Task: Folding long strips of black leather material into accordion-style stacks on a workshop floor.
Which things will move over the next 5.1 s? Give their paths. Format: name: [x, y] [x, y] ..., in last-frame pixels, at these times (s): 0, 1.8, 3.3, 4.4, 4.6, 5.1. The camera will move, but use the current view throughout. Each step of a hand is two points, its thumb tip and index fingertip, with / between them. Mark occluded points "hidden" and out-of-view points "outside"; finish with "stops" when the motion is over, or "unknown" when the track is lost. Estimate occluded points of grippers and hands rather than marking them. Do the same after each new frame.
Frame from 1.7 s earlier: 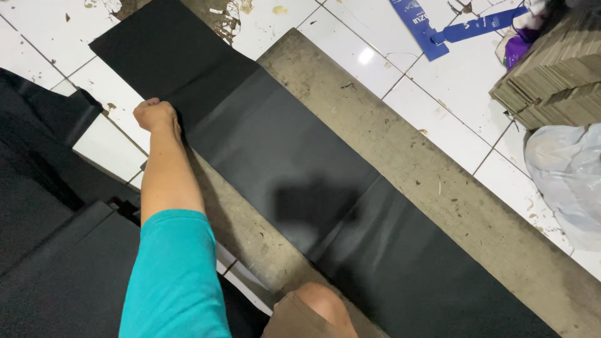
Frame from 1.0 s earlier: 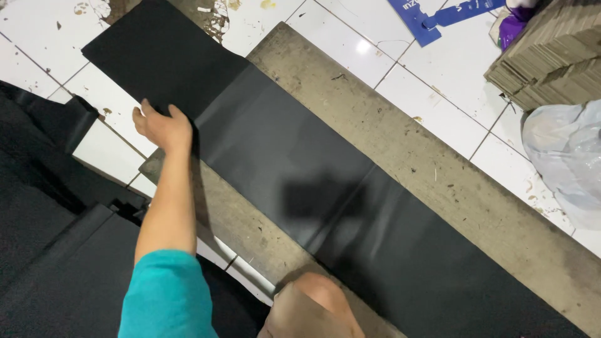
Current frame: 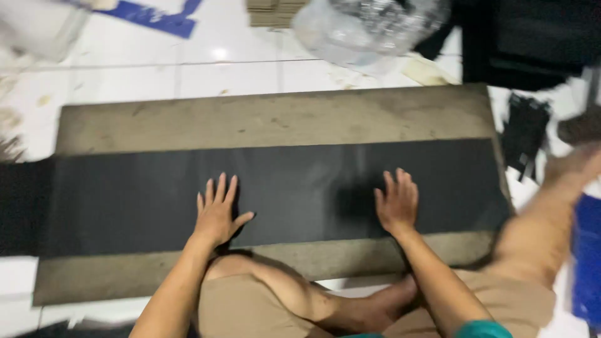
long black leather strip: outside outside [306, 158] [340, 196] [346, 197] [329, 184]
left hand: [251, 215]/[232, 179] [171, 283]/[147, 273] [317, 266]/[322, 261] [371, 237]/[361, 223] [254, 226]/[249, 211] [177, 196]/[173, 188]

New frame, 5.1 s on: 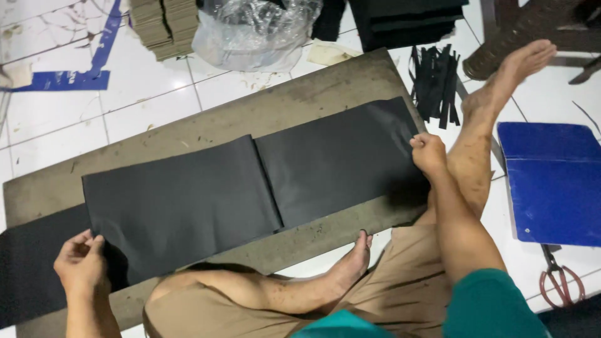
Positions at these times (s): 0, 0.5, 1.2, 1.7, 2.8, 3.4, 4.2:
long black leather strip: [267, 183] [272, 181] [282, 180] [283, 179] [278, 176] [280, 181] [248, 185]
left hand: [96, 239]/[91, 233] [151, 241]/[141, 240] [159, 240]/[153, 239] [162, 240]/[148, 241] [155, 238]/[142, 237] [160, 245]/[141, 242] [173, 241]/[160, 242]
right hand: [417, 142]/[416, 140] [417, 146]/[418, 140] [428, 143]/[428, 141] [429, 146]/[433, 140] [426, 151]/[427, 148] [414, 153]/[419, 143] [297, 170]/[297, 159]

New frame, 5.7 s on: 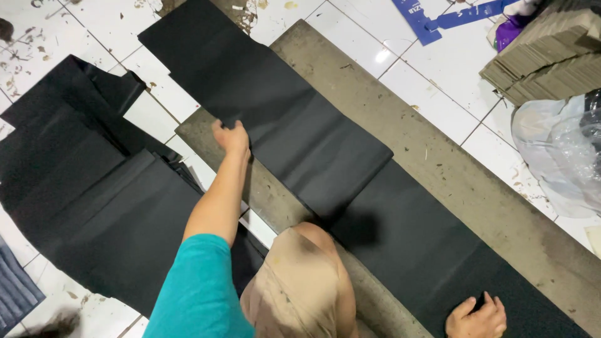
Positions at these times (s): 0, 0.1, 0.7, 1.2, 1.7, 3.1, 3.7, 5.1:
long black leather strip: [352, 188] [349, 187] [349, 198] [352, 198] [352, 198] [376, 227] [366, 202] [366, 202]
long black leather strip: [141, 230] [141, 230] [141, 230] [141, 230] [141, 230] hidden hidden [176, 225]
left hand: [237, 124]/[220, 121] [225, 111]/[207, 111] [202, 98]/[189, 98] [229, 100]/[206, 85] [315, 150]/[310, 122] [371, 284]/[400, 263] [372, 288]/[399, 270] [171, 198]/[143, 180]
right hand: [472, 301]/[486, 299] [473, 302]/[485, 299] [474, 304]/[484, 304] [475, 303]/[485, 305] [469, 301]/[484, 296] outside outside [343, 291]/[353, 267]

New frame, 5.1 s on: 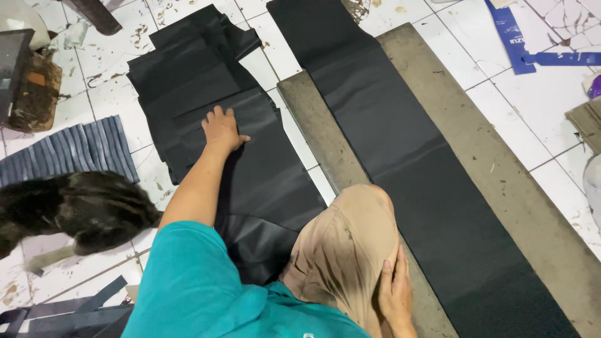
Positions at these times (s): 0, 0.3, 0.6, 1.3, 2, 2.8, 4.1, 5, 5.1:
long black leather strip: [258, 155] [257, 161] [400, 196] outside outside outside outside [491, 327] [489, 330]
left hand: [246, 139]/[228, 115] [246, 135]/[242, 124] [356, 180]/[356, 163] outside outside outside outside outside outside
right hand: [389, 265]/[400, 249] [391, 267]/[401, 253] [407, 253]/[417, 234] outside/[582, 335] outside outside outside outside outside

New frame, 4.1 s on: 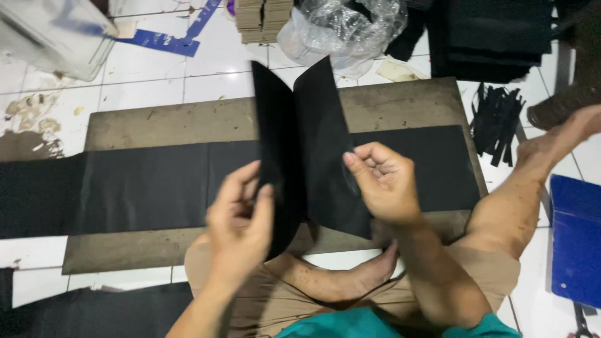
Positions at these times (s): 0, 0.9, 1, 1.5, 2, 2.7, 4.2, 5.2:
long black leather strip: [302, 155] [324, 186] [327, 188] [332, 190] [334, 187] [332, 186] [286, 180] [243, 179]
left hand: [261, 193]/[255, 165] [403, 280]/[407, 262] [392, 272]/[405, 264] [396, 280]/[407, 265] [200, 191]/[199, 186] [202, 206]/[195, 200] [209, 204]/[201, 201] [159, 211]/[157, 212]
right hand: [353, 162]/[353, 162] [478, 178]/[480, 181] [480, 180]/[485, 178] [489, 181]/[489, 176] [487, 181]/[488, 179] [462, 173]/[475, 164] [342, 179]/[347, 163] [344, 177]/[348, 160]

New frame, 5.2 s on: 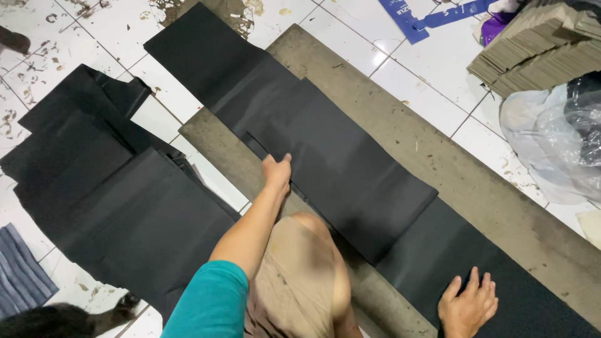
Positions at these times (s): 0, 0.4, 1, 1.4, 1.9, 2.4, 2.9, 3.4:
long black leather strip: [366, 192] [350, 175] [346, 183] [348, 181] [346, 182] [353, 185] stops
left hand: [284, 155]/[280, 153] [262, 137]/[246, 136] [220, 104]/[204, 101] [211, 102]/[196, 102] [208, 101]/[192, 98] [265, 101]/[249, 86] [271, 89]/[247, 76] [326, 138]/[320, 110]

